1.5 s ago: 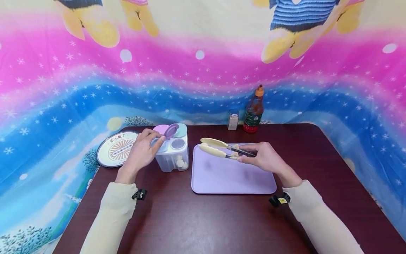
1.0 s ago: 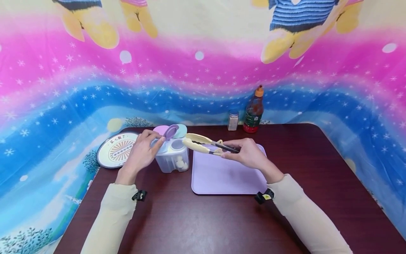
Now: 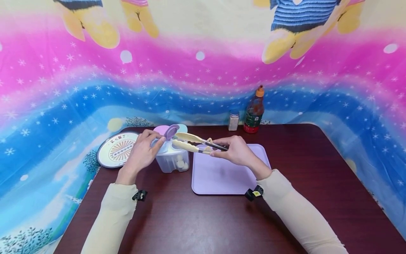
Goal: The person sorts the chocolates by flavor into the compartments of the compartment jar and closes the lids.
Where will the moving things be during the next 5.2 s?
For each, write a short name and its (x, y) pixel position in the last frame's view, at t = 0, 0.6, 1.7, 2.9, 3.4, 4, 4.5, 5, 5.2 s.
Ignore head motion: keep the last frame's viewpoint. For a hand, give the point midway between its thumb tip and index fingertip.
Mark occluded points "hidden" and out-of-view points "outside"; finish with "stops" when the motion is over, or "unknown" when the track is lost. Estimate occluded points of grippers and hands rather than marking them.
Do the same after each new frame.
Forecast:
metal tongs with cream tips: (202, 145) (217, 145) (258, 148) (288, 151) (289, 154) (288, 159) (289, 161) stops
right hand: (213, 149) (227, 148) (267, 151) (295, 152) (297, 155) (296, 159) (297, 161) (298, 159) (298, 157)

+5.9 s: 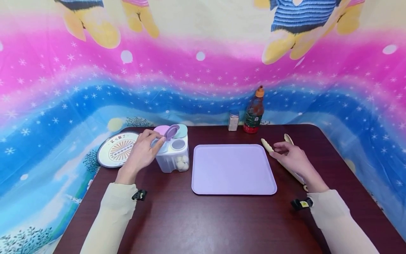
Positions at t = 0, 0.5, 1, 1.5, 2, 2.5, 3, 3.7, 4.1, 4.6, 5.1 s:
purple flip lid of the compartment jar: (172, 132) (172, 132) (172, 132) (172, 132) (172, 132) (172, 132) (172, 132) (172, 132) (173, 133) (177, 142) (177, 144)
right hand: (275, 149) (254, 146) (241, 145) (226, 142) (207, 140) (193, 137) (186, 133) (180, 132) (182, 133) (186, 139) (184, 143)

